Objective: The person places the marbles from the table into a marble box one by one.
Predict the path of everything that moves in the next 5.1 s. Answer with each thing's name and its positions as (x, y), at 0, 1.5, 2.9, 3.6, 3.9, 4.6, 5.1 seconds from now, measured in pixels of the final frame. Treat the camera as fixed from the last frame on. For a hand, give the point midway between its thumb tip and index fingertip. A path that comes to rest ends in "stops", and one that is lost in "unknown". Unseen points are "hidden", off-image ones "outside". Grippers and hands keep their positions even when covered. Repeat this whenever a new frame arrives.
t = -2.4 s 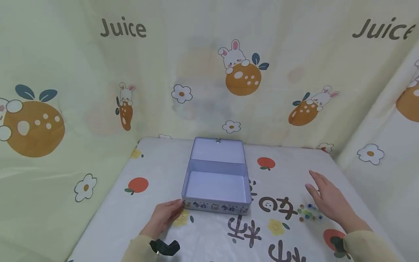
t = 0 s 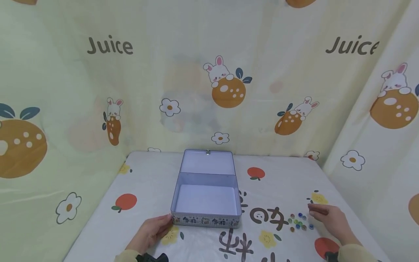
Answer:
gray-green glass marble: (310, 213) (219, 189) (203, 210) stops
blue glass marble: (311, 226) (311, 226) (311, 226) (311, 225) (304, 207) (228, 188) (201, 211)
right hand: (311, 208) (229, 179) (313, 215) (311, 218) (306, 201) (236, 181) (230, 180)

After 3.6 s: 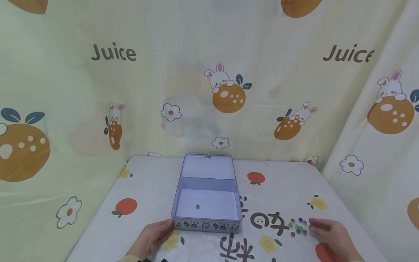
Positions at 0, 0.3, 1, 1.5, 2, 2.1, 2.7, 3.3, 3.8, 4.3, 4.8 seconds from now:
blue glass marble: (311, 229) (303, 210) (228, 189) (203, 209) stops
teal glass marble: (301, 220) (301, 220) (301, 220) (301, 220) (301, 220) (301, 220) (301, 220) (301, 219) (300, 208) (261, 194) (227, 191)
right hand: (311, 222) (306, 205) (236, 185) (230, 183) (246, 185) (254, 186) (305, 205) (306, 217) (302, 205) (264, 189) (232, 186)

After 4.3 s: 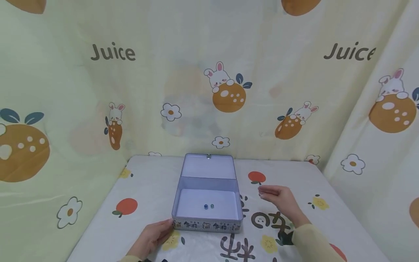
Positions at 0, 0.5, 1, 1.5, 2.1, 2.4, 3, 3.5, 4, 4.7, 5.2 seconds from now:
teal glass marble: (261, 194) (226, 191) (208, 208) stops
dark blue glass marble: (303, 221) (303, 221) (303, 221) (303, 221) (303, 221) (302, 218) (300, 212) (280, 197) (234, 190) hidden hidden
right hand: (265, 189) (232, 186) (233, 185) (266, 188) (307, 206) (304, 212) (302, 209) (283, 192) (239, 185) (224, 184) (235, 183)

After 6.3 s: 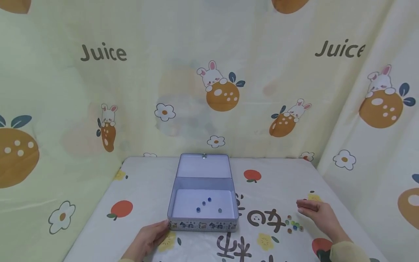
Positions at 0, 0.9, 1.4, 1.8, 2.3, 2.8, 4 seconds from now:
reddish-brown glass marble: (301, 229) (301, 228) (296, 211) (262, 195) (220, 191) (208, 208) (208, 208)
right hand: (301, 204) (302, 220) (298, 206) (265, 189) (227, 186) (226, 185) (290, 194)

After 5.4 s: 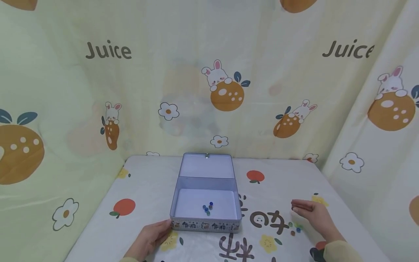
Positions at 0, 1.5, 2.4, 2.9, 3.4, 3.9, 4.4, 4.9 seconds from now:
amber glass marble: (293, 208) (198, 206) stops
green glass marble: (301, 226) (301, 226) (301, 226) (301, 226) (301, 226) (300, 224) (288, 210) (246, 197)
right hand: (296, 203) (233, 188) (291, 203) (302, 217) (302, 221) (303, 219) (291, 204) (251, 190)

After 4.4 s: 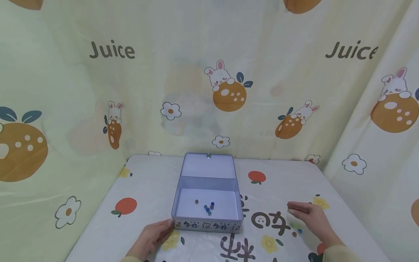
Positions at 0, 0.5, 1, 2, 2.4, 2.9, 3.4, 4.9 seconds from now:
green glass marble: (289, 211) (247, 197) (226, 194) (211, 213) stops
light green glass marble: (297, 226) (297, 226) (297, 226) (297, 226) (297, 226) (297, 226) (296, 224) (224, 197)
right hand: (292, 204) (253, 191) (231, 190) (251, 189) (291, 200) (299, 217) (298, 218) (229, 190)

